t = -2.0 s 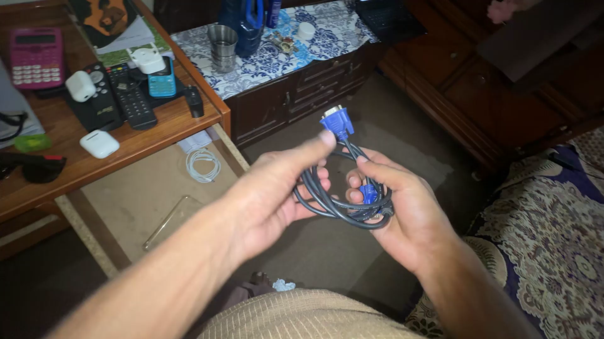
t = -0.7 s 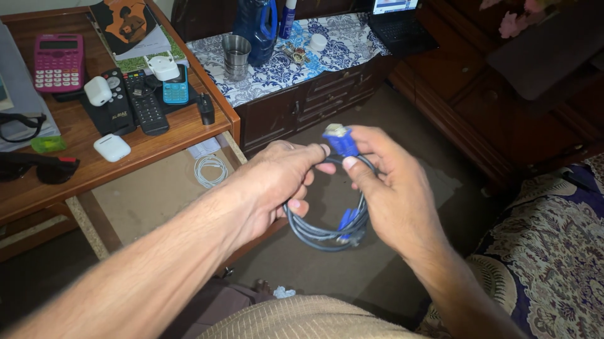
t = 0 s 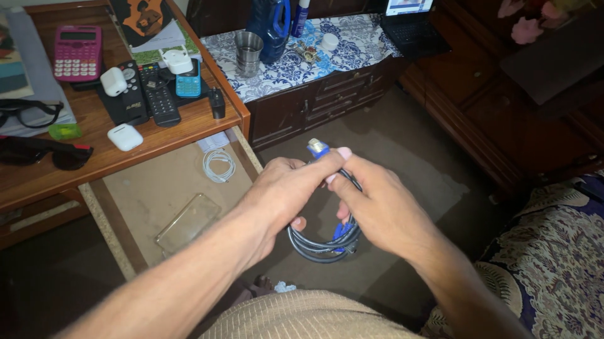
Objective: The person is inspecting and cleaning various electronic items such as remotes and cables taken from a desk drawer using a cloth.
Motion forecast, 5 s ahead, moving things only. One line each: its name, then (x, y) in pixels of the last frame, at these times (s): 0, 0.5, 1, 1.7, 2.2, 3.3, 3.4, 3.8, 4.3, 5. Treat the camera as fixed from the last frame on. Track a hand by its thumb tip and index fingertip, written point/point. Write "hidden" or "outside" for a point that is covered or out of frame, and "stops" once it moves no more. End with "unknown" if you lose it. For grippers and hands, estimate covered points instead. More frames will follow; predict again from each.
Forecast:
coiled black VGA cable with blue plugs: (326, 215) (235, 205) (179, 215) (213, 188) (232, 171) (215, 178) (214, 178) (213, 176) stops
left hand: (340, 150)/(326, 190) (226, 157)/(241, 187) (194, 179)/(212, 198) (113, 229)/(135, 253) (79, 245)/(107, 266) (79, 249)/(107, 265) (78, 251)/(106, 266) (90, 252)/(116, 265) (138, 245)/(159, 259) (167, 293)/(171, 299)
right hand: (332, 182)/(325, 177) (287, 197)/(281, 195) (253, 208)/(249, 205) (258, 198)/(259, 193) (266, 197)/(266, 190) (239, 210)/(248, 184) (240, 216)/(246, 187) (240, 211)/(244, 181) (258, 224)/(261, 218) (286, 230)/(284, 221)

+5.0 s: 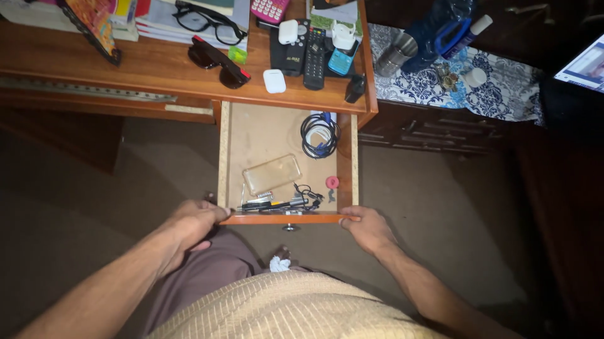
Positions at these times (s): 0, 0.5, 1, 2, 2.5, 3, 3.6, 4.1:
thin short black USB cable: (312, 197) (312, 197) (312, 197) (313, 186) (302, 167) (296, 157) (292, 152) (296, 156)
short black USB cable with chunky plugs: (300, 197) (300, 197) (300, 197) (310, 193) (296, 162) (284, 162) (271, 157) (253, 164)
left hand: (227, 212)/(225, 219) (234, 218)/(235, 218) (239, 202)/(230, 215) (223, 199)/(225, 204) (293, 165)/(292, 161) (289, 168)/(292, 165) (282, 146)/(292, 148) (267, 138)/(270, 156)
right hand: (343, 222)/(343, 212) (340, 226)/(339, 213) (345, 213)/(333, 205) (315, 196)/(314, 193) (319, 170)/(317, 151) (306, 165)/(303, 144) (306, 165)/(310, 154) (314, 164)/(312, 161)

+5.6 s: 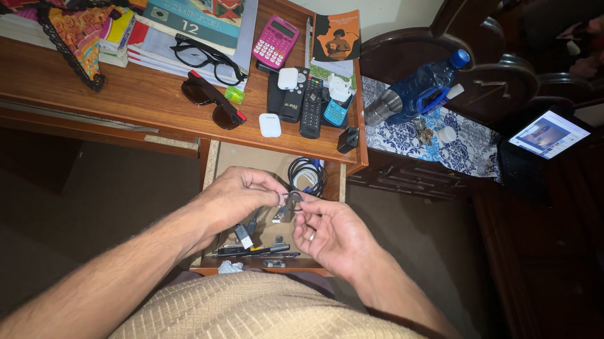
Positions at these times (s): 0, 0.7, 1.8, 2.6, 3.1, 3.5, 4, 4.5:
thin short black USB cable: (289, 203) (295, 194) (304, 195) (299, 202) (289, 207) (292, 204) (292, 208) (291, 208)
short black USB cable with chunky plugs: (245, 226) (246, 223) (240, 218) (241, 228) (244, 236) stops
left hand: (281, 199)/(286, 201) (276, 191)/(282, 194) (274, 185)/(279, 186) (275, 195)/(283, 198) (281, 204)/(287, 215) (292, 219)/(280, 203) (284, 212)/(280, 209) (279, 211)/(278, 219)
right hand: (302, 203)/(296, 197) (315, 196)/(313, 197) (326, 191)/(324, 189) (316, 201)/(310, 185) (293, 207)/(293, 198) (300, 206)/(298, 198) (298, 207)/(296, 202) (293, 207)/(292, 200)

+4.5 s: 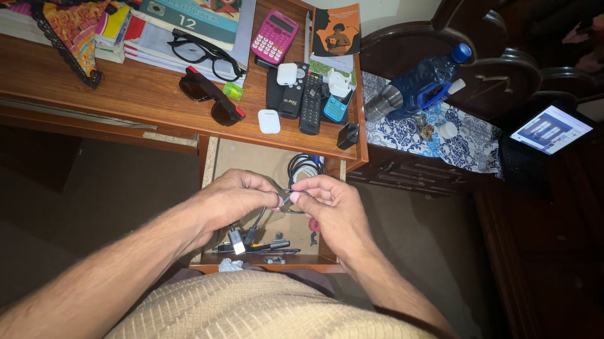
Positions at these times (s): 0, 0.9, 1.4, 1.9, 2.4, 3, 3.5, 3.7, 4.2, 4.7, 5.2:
thin short black USB cable: (291, 200) (295, 184) (296, 191) (297, 186) (294, 186) (296, 186) (299, 191) (298, 195) (298, 193) (312, 193) (302, 183)
short black USB cable with chunky plugs: (244, 231) (250, 218) (249, 222) (248, 218) (249, 220) (247, 211) (246, 215) (249, 217) (247, 223) (244, 204) (258, 196)
left hand: (279, 202)/(277, 210) (275, 185)/(278, 176) (289, 178)/(288, 186) (274, 179)/(281, 182) (280, 183)/(285, 186) (276, 173)/(280, 176) (281, 188)/(281, 186) (282, 186)/(283, 187) (286, 191)/(291, 191) (254, 153)/(259, 178) (264, 164)/(262, 171)
right hand: (293, 198)/(291, 191) (313, 186)/(303, 177) (308, 196)/(304, 182) (316, 189)/(301, 180) (316, 191)/(303, 181) (315, 200)/(305, 188) (325, 194)/(310, 194) (316, 202)/(306, 199) (314, 195)/(303, 192) (324, 202)/(321, 204) (305, 204)/(296, 211)

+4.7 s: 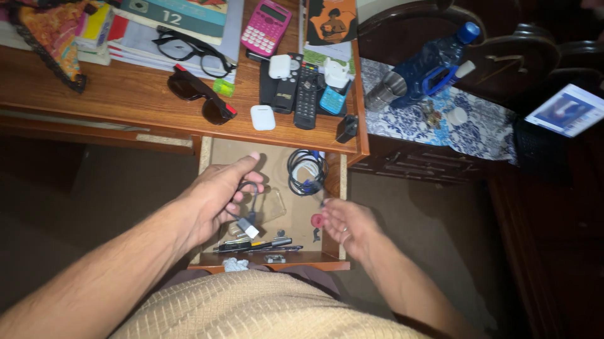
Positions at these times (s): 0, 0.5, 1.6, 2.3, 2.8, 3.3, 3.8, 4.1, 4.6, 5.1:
thin short black USB cable: (317, 193) (306, 184) hidden hidden hidden hidden hidden hidden hidden hidden
short black USB cable with chunky plugs: (247, 209) (260, 201) (282, 192) (284, 194) (280, 192) (283, 211) (309, 203) (318, 187) (314, 187) hidden
left hand: (255, 158)/(261, 182) (266, 169)/(264, 175) (278, 206)/(277, 179) (285, 201)/(283, 173) (282, 196)/(273, 193) (288, 215)/(287, 200) (289, 204)/(283, 211) (280, 203)/(276, 214) (269, 203)/(266, 216) (261, 199)/(257, 209)
right hand: (329, 202)/(326, 204) (309, 206)/(301, 213) (301, 195)/(296, 195) (301, 192)/(301, 185) (294, 206)/(287, 202) (295, 222)/(290, 214) (318, 213)/(316, 208) (325, 195)/(325, 195) (319, 220)/(316, 220) (310, 213)/(308, 215)

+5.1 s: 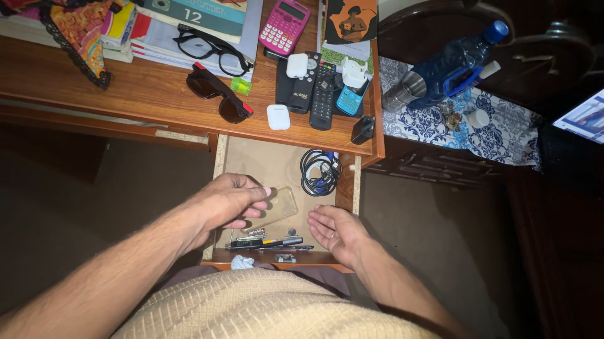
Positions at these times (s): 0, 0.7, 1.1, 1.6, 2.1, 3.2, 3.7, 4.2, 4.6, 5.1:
dark sunglasses with red accents: (219, 93) (221, 90) (218, 93) (221, 119) (258, 155) (263, 197) (256, 201) (260, 196) (276, 204) (288, 203)
left hand: (269, 191)/(266, 201) (247, 113)/(238, 95) (243, 112)/(223, 89) (217, 124)/(207, 118) (256, 158)/(266, 146) (251, 176)/(242, 185) (256, 178)/(251, 185) (256, 174)/(255, 186) (251, 183)/(256, 189) (241, 187)/(245, 193)
right hand: (319, 208)/(316, 210) (328, 208)/(323, 211) (331, 208)/(326, 212) (325, 204)/(320, 207) (295, 175)/(282, 175) (297, 218)/(289, 217) (289, 213)/(282, 223) (293, 212)/(290, 217) (300, 214)/(298, 220) (307, 218)/(307, 226)

